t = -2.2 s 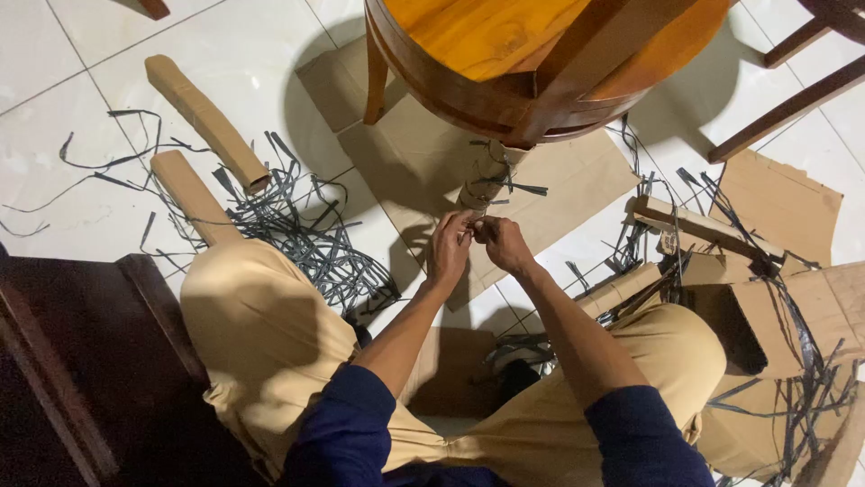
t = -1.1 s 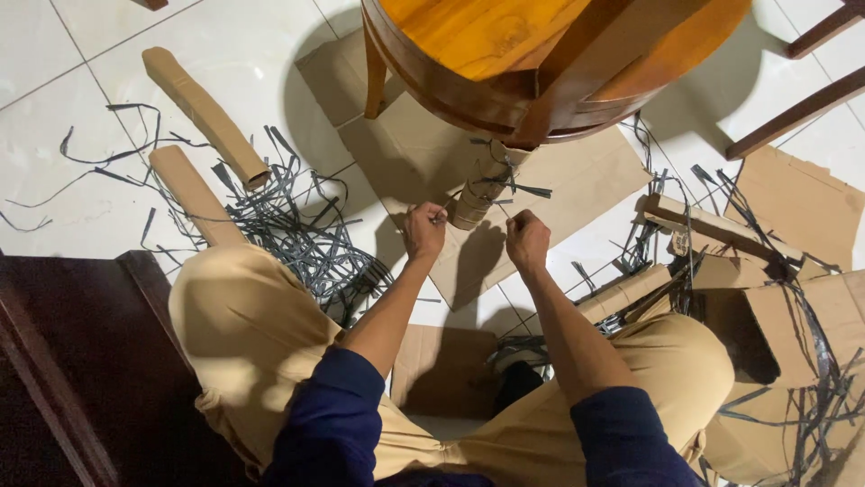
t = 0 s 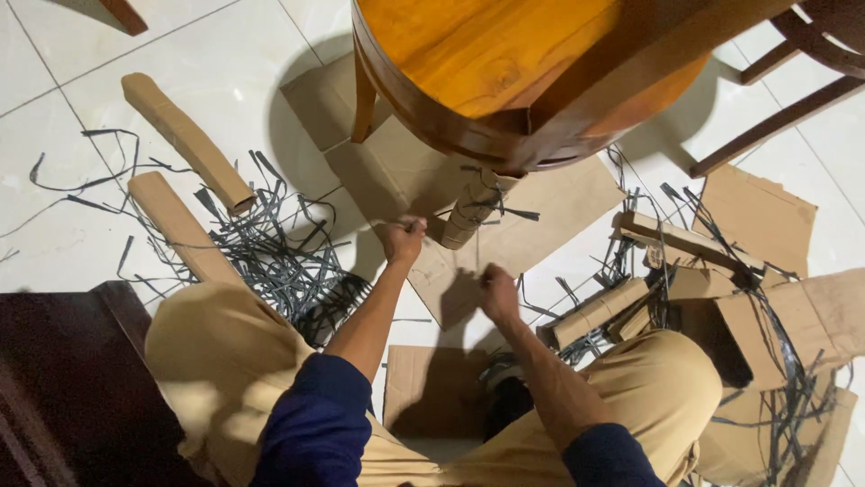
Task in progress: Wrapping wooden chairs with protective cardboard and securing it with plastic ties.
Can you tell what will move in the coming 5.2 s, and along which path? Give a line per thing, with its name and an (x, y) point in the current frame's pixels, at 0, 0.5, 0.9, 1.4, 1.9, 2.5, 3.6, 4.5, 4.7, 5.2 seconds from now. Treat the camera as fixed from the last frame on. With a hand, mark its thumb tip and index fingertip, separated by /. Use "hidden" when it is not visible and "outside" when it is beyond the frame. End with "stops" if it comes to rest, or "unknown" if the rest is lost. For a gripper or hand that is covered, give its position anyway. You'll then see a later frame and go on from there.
black plastic tie: (469, 226) (463, 234) (460, 230) (453, 241) (454, 244) (453, 245) (442, 243) (439, 243) (444, 237) (458, 236)
left hand: (423, 223)/(424, 226) (451, 247)/(447, 247) (456, 248)/(451, 248) (436, 262)/(438, 264) (435, 268)/(437, 266) (431, 244)/(432, 250) (433, 255)/(437, 255) (399, 239)/(403, 241) (408, 239)/(401, 240) (448, 240)/(440, 253)
right hand: (473, 283)/(479, 283) (459, 264)/(455, 271) (451, 270)/(447, 277) (449, 248)/(443, 256) (461, 267)/(464, 256) (459, 265)/(458, 270) (455, 259)/(458, 248) (473, 238)/(470, 245) (480, 236)/(476, 241) (489, 231)/(484, 236)

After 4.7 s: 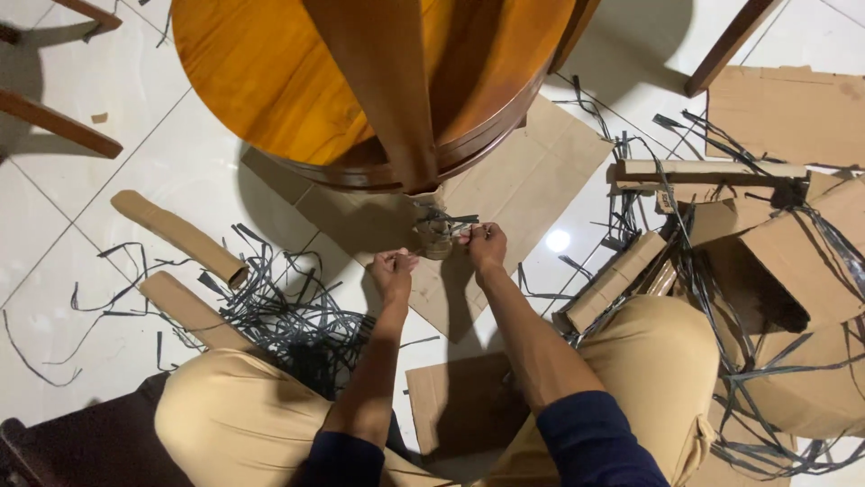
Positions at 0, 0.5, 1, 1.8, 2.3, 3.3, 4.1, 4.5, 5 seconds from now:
left hand: (402, 250)/(397, 252) (433, 243)/(428, 258) (428, 240)/(430, 249) (436, 236)/(434, 242) (439, 245)/(439, 245) stops
right hand: (474, 225)/(471, 230) (477, 219)/(473, 224) (477, 218)/(473, 223) (477, 217)/(475, 224) (449, 256)/(449, 268) (448, 253)/(451, 249) (444, 258)/(448, 257) (449, 251)/(450, 255) (441, 249)/(441, 250)

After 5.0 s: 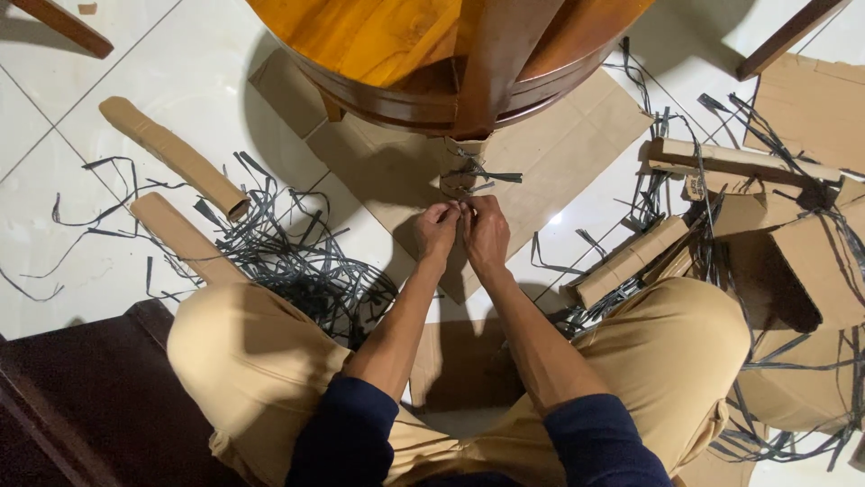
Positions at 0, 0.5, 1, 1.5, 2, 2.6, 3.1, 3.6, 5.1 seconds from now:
left hand: (458, 208)/(455, 207) (459, 210)/(456, 210) (458, 205)/(455, 208) (459, 204)/(457, 208) (446, 190)/(439, 200) (459, 211)/(455, 211) (443, 205)/(441, 203) (426, 191)/(421, 187) unknown
right hand: (465, 206)/(464, 207) (471, 211)/(463, 212) (466, 215)/(469, 215) (467, 215)/(465, 211) (462, 213)/(458, 207) (468, 204)/(461, 206) (499, 193)/(495, 197) (555, 168)/(550, 167) (586, 130)/(563, 125)

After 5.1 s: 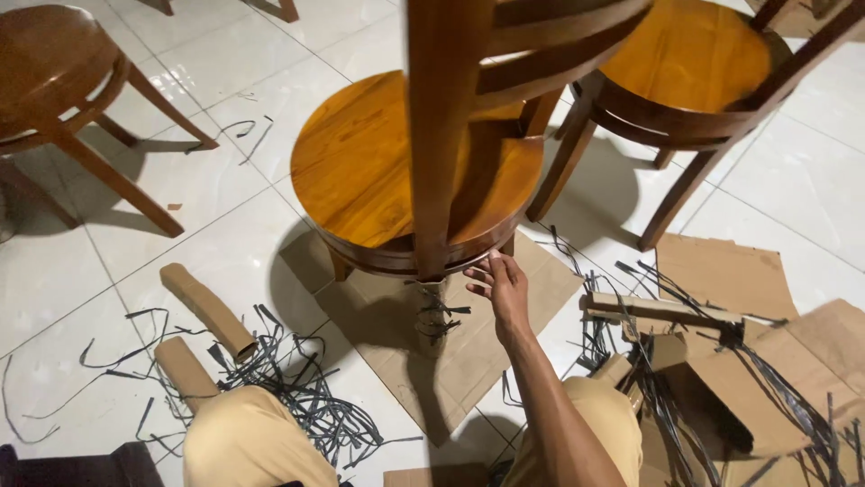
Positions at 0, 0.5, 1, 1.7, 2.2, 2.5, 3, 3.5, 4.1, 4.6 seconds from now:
black plastic tie: hidden hidden hidden hidden hidden (297, 331) (371, 291) (412, 333) (475, 318) (413, 346)
right hand: (495, 253)/(484, 253) (495, 253)/(483, 259) (495, 240)/(490, 242) (486, 262)/(486, 259) (478, 273)/(481, 270) (482, 277)/(484, 273) (440, 308)/(437, 310) (424, 312)/(418, 316) (479, 330)/(474, 333) (435, 338)/(427, 328)

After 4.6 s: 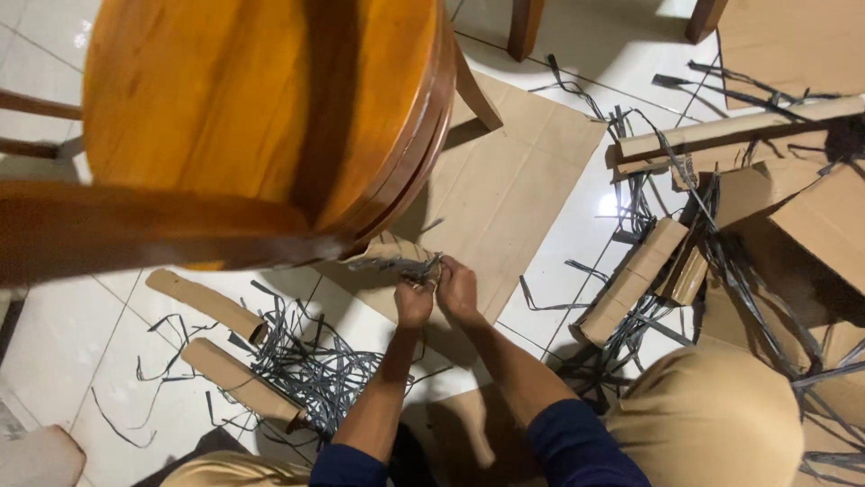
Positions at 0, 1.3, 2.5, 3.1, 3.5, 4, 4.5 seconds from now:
left hand: (430, 278)/(426, 286) (411, 286)/(419, 283) (432, 292)/(442, 286) (434, 280)/(436, 269) (422, 288)/(430, 280) (424, 291)/(429, 281) (421, 296)/(425, 282)
right hand: (446, 268)/(435, 258) (455, 268)/(450, 264) (439, 290)/(433, 289) (437, 291)/(433, 288) (435, 288)/(429, 281) (445, 288)/(436, 278) (445, 282)/(440, 277)

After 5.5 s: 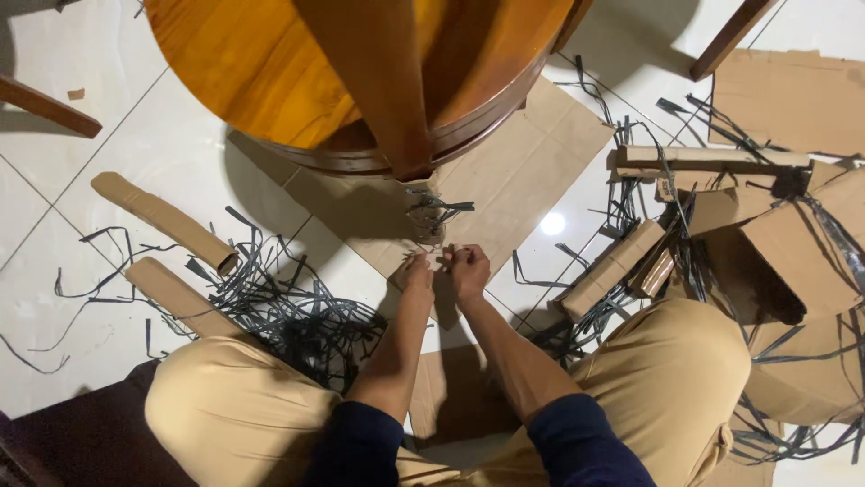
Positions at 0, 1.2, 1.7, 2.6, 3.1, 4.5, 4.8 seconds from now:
left hand: (410, 261)/(415, 261) (431, 245)/(430, 254) (426, 243)/(413, 248) (422, 245)/(416, 253) (431, 244)/(428, 251) (420, 253)/(413, 253) (423, 255)/(413, 255)
right hand: (450, 245)/(448, 251) (453, 225)/(455, 235) (440, 242)/(442, 247) (439, 249)/(435, 253) (430, 258)/(428, 260) (431, 250)/(426, 252) (429, 250)/(426, 252)

